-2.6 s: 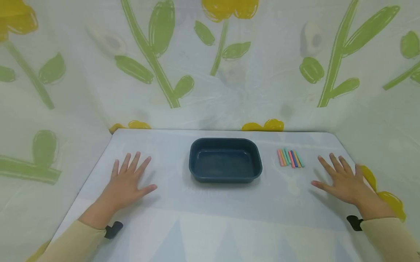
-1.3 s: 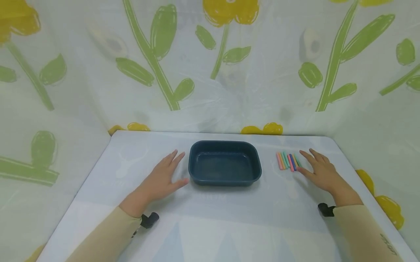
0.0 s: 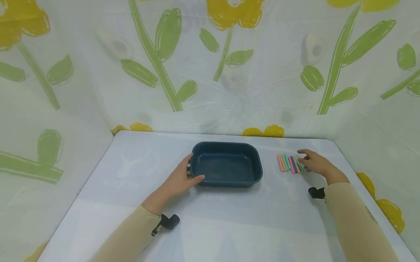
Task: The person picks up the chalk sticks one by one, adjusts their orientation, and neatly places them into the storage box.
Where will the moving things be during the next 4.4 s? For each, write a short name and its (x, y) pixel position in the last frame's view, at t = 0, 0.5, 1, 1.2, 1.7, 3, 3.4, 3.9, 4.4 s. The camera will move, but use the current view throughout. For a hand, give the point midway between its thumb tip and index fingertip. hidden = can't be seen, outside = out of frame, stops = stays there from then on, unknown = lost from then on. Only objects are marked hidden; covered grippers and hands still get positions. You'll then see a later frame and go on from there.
light green chalk stick: (301, 164) (301, 164) (300, 165) (301, 165) (303, 165) (273, 148) (255, 148) (237, 151) (225, 156)
right hand: (297, 156) (298, 162) (298, 163) (299, 163) (301, 162) (272, 142) (254, 142) (235, 146) (223, 151)

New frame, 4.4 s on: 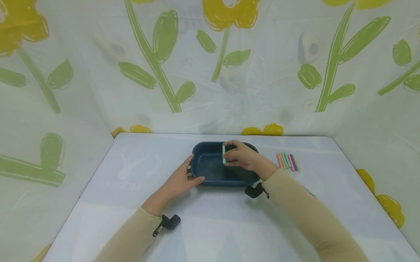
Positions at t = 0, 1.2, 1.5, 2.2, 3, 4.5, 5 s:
light green chalk stick: (224, 155) (218, 166) (218, 167) (208, 167) stops
right hand: (222, 151) (216, 164) (216, 164) (220, 163) (234, 155) (290, 149) (296, 153)

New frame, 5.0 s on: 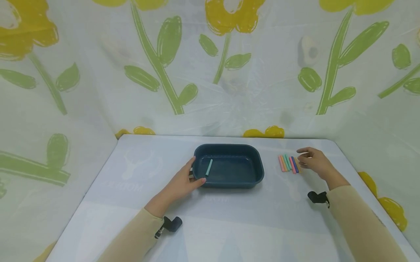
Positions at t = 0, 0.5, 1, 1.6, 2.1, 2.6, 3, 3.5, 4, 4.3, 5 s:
yellow-orange chalk stick: (298, 165) (298, 165) (298, 165) (299, 165) (300, 161) (291, 153) (281, 148) (264, 145) (252, 142) (241, 147) (227, 158)
right hand: (298, 155) (296, 160) (296, 164) (298, 163) (297, 156) (288, 149) (280, 144) (263, 141) (250, 138) (239, 142) (225, 154)

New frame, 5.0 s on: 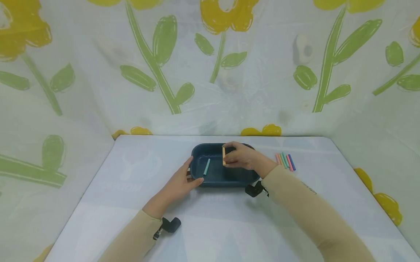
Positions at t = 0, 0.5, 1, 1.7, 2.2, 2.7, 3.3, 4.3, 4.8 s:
yellow-orange chalk stick: (224, 156) (219, 162) (217, 165) (216, 166) (210, 167) stops
right hand: (222, 153) (218, 159) (215, 163) (215, 165) (217, 163) (223, 157) (241, 150) (286, 150) (293, 154)

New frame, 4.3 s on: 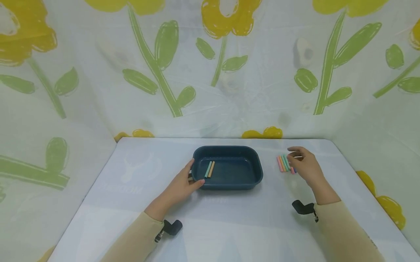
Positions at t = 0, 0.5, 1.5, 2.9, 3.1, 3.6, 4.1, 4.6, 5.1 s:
blue chalk stick: (295, 170) (295, 170) (293, 164) (295, 160) (293, 156) (281, 149) (265, 144) (242, 150) (230, 157)
right hand: (287, 152) (294, 157) (293, 163) (293, 156) (290, 152) (279, 144) (263, 139) (241, 145) (229, 153)

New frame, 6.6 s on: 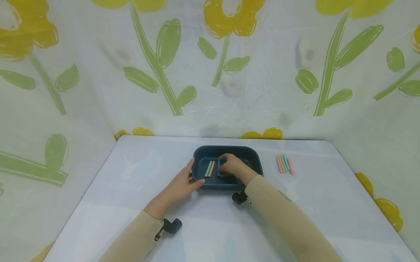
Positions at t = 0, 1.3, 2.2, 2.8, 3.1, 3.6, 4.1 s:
right hand: (217, 166) (233, 153) (269, 151) (289, 157) (290, 158) (291, 159) (290, 162)

